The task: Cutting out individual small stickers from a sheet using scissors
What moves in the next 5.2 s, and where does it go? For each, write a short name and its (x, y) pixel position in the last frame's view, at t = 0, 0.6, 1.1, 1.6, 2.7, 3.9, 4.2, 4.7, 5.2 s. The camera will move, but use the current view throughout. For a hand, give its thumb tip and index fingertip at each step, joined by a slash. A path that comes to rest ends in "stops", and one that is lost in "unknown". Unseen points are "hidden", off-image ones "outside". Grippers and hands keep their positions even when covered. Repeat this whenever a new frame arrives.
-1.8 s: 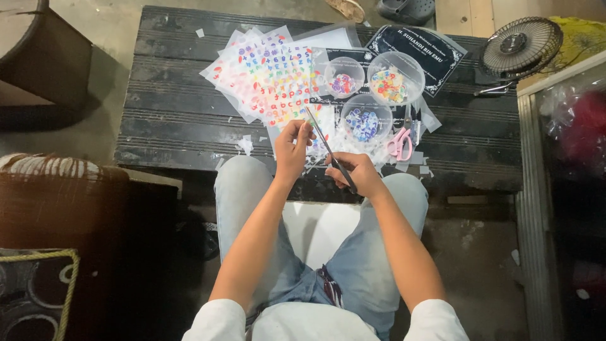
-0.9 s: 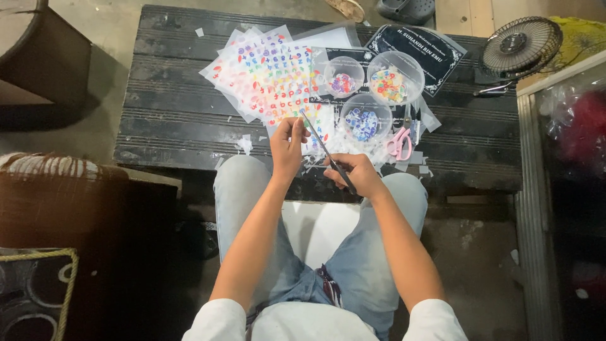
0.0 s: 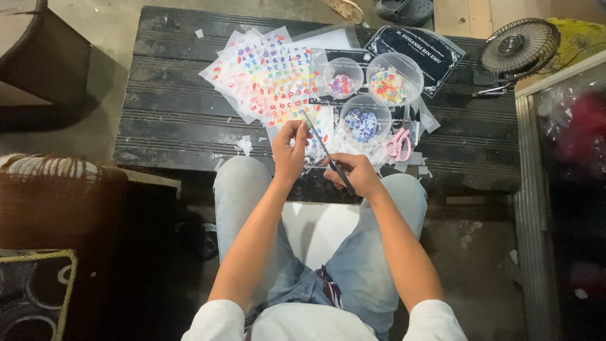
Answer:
small sticker piece: (304, 119) (305, 123) (312, 129) (311, 126) (305, 123) (308, 124) (310, 124) (309, 124) (299, 117)

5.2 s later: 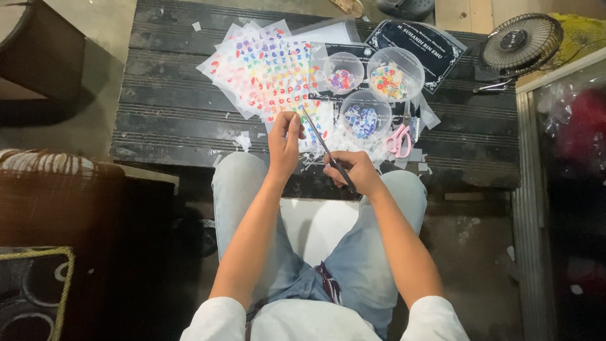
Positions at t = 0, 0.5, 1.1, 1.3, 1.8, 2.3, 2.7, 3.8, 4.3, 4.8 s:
black-handled scissors: (329, 153) (329, 153) (335, 167) (333, 170) (333, 184) stops
small sticker piece: (299, 113) (305, 116) (313, 122) (314, 126) (317, 138) (315, 137) (313, 137) (317, 140) (313, 137) (312, 135)
left hand: (294, 117)/(302, 124) (299, 118)/(308, 124) (309, 126)/(315, 133) (310, 129)/(317, 134) (314, 142)/(317, 143) (309, 139)/(316, 142) (308, 139)/(314, 142) (312, 141)/(317, 146) (309, 139)/(315, 144) (307, 138)/(313, 144)
right hand: (324, 169)/(324, 164) (325, 169)/(324, 163) (327, 182)/(329, 175) (327, 185)/(329, 178) (323, 196)/(326, 192) stops

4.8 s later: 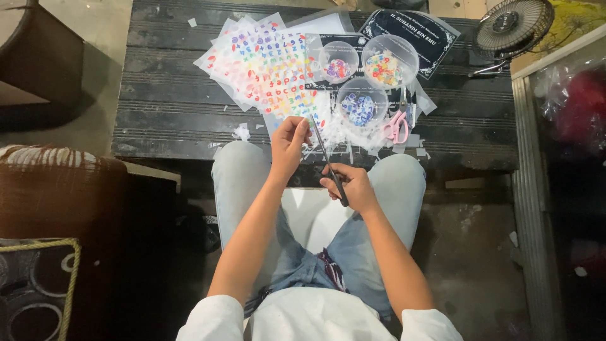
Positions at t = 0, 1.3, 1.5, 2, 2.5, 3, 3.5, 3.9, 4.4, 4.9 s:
left hand: (304, 121)/(311, 127) (311, 127)/(313, 133) (311, 126)/(314, 133) (309, 125)/(313, 133) (312, 125)/(316, 135) stops

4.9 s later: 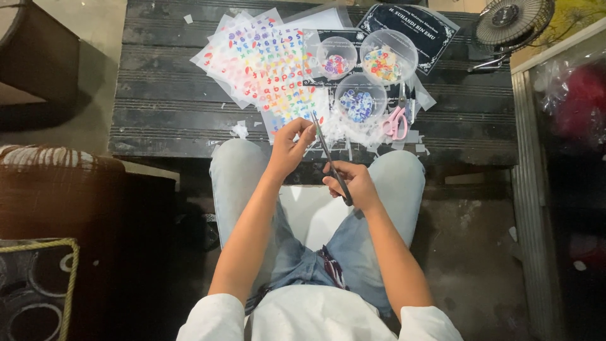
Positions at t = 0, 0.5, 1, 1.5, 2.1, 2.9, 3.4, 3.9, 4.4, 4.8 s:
black-handled scissors: (330, 162) (331, 162) (331, 162) (331, 162) (331, 162) (332, 161) (331, 161) (345, 140) (339, 104) (353, 95)
small sticker piece: (315, 124) (317, 125) (317, 126) (317, 126) (316, 124) (317, 124) (315, 123) (316, 119) (325, 118) (335, 115)
left hand: (312, 125)/(317, 136) (314, 127)/(317, 137) (315, 128)/(318, 138) (315, 128)/(318, 137) (312, 125)/(317, 135) (314, 126)/(319, 134) (312, 124)/(316, 134) (311, 119)/(316, 129) (323, 119)/(325, 126) (326, 119)/(328, 121)
right hand: (322, 179)/(325, 173) (323, 179)/(325, 172) (324, 178)/(325, 171) (324, 178)/(326, 173) (322, 179)/(325, 174) (324, 176)/(327, 173) (324, 177)/(325, 173) (329, 152)/(334, 144) (330, 121)/(332, 104) (341, 115)/(344, 99)

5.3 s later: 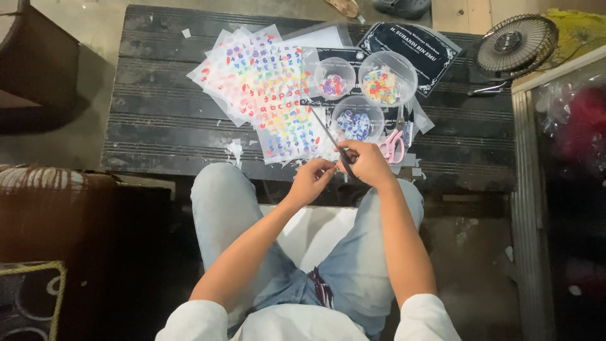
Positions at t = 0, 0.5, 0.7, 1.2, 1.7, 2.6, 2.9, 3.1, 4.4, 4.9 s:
black-handled scissors: (335, 145) (338, 144) (326, 146) (303, 148) (296, 150) (290, 146) (293, 146) (294, 146) (302, 145) (298, 149)
small sticker piece: (338, 167) (341, 180) (335, 170) (324, 154) (324, 152) (322, 147) (323, 146) hidden hidden hidden
clear tub of multicoloured stickers: (387, 79) (387, 79) (387, 79) (387, 79) (387, 79) (387, 79) (387, 79) (387, 79) (378, 92) (383, 105)
clear tub of blue stickers: (358, 120) (358, 120) (358, 120) (358, 120) (358, 120) (358, 120) (358, 120) (358, 120) (345, 134) (339, 143)
left hand: (333, 170)/(336, 168) (337, 185)/(338, 184) (331, 172)/(334, 172) (326, 158)/(330, 162) (318, 149)/(322, 154) (318, 148)/(321, 152) (322, 148)/(324, 152) (321, 149)/(325, 151) (323, 161)/(327, 143) (315, 165)/(316, 147)
right hand: (338, 163)/(339, 149) (339, 162)/(340, 146) (341, 168)/(337, 153) (319, 170)/(323, 155) (313, 166)/(322, 152) (327, 148)/(326, 146) (327, 148)/(326, 147) (335, 137)/(335, 136) (387, 108)/(396, 115) (395, 118)/(401, 124)

